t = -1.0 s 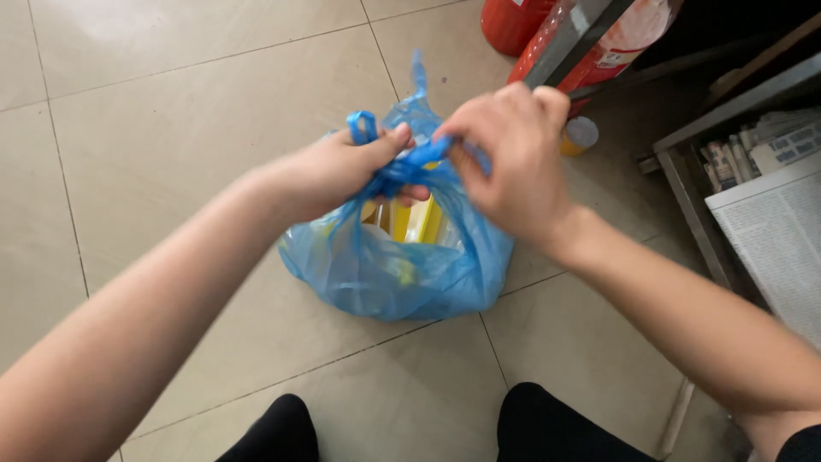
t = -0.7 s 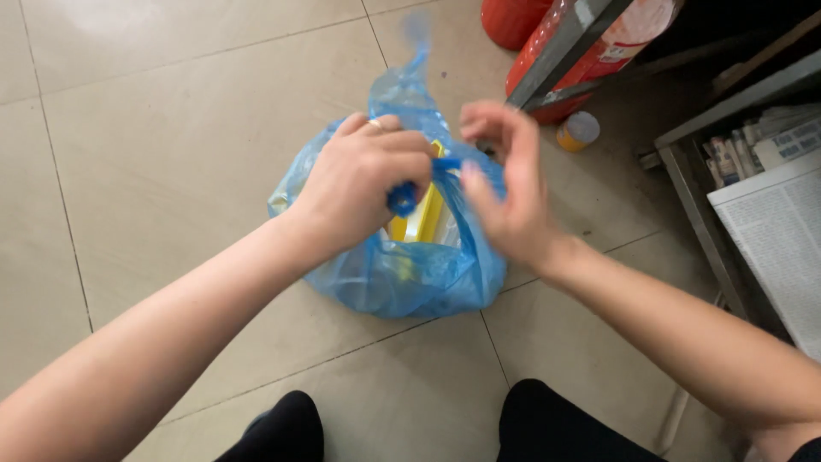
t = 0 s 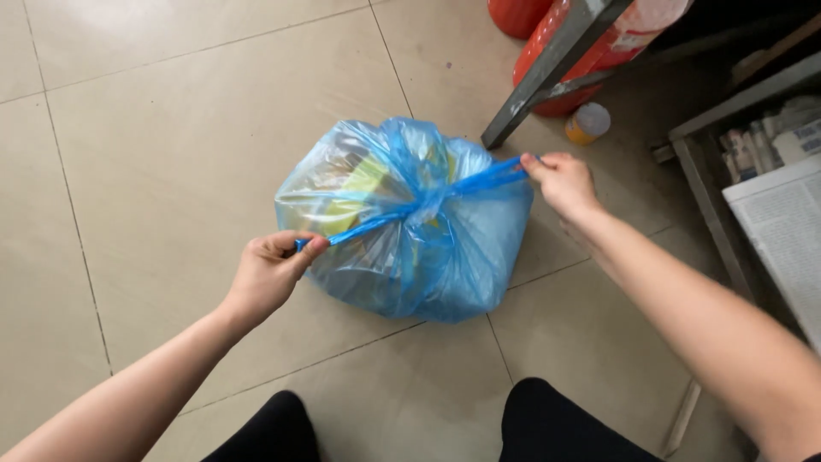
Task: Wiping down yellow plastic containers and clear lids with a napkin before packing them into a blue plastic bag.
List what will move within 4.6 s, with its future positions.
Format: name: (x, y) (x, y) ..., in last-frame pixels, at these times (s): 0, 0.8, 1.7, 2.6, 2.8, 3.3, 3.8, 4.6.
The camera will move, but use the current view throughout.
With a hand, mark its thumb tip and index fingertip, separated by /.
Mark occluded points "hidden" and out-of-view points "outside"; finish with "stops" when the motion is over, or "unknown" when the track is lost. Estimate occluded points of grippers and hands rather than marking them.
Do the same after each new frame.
filled blue plastic bag: (404, 221) (390, 236) (389, 243) (377, 260) (382, 275) (376, 261) (388, 281) outside
left hand: (324, 243)/(323, 247) (410, 240)/(420, 217) (432, 210)/(433, 220) (406, 202)/(409, 225) (394, 217)/(387, 230) (389, 283)/(372, 278) (273, 282)/(279, 287) (696, 278)/(683, 279)
right hand: (519, 155)/(525, 169) (460, 192)/(460, 203) (462, 208)/(471, 209) (439, 219)/(435, 229) (419, 227)/(402, 222) (424, 263)/(434, 226) (403, 287)/(410, 240) (762, 273)/outside

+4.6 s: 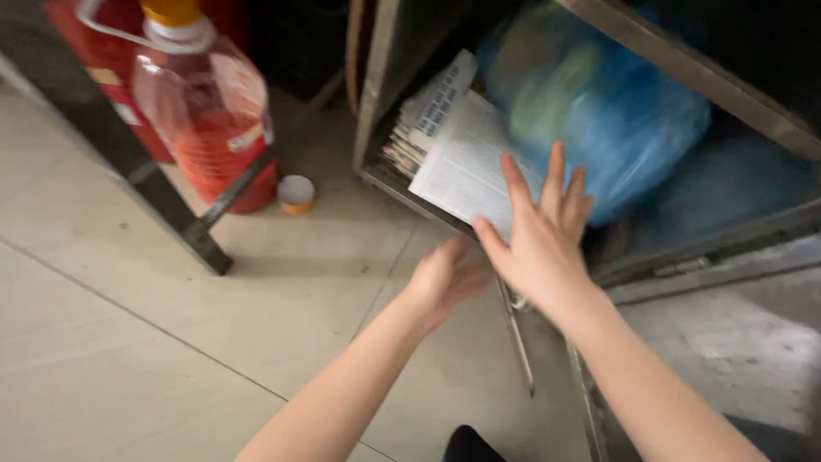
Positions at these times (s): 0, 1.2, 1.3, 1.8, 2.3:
filled blue plastic bag: (593, 109) (601, 93) stops
folded newspaper: (477, 167) (521, 207) (536, 190) (600, 90) outside
left hand: (459, 242)/(465, 241) (414, 321)/(428, 323) (406, 334)/(421, 334) (415, 396)/(413, 383) (458, 417)/(500, 351)
right hand: (477, 224)/(509, 161) (437, 262)/(488, 195) (485, 224)/(501, 187) (508, 194)/(538, 162) unknown

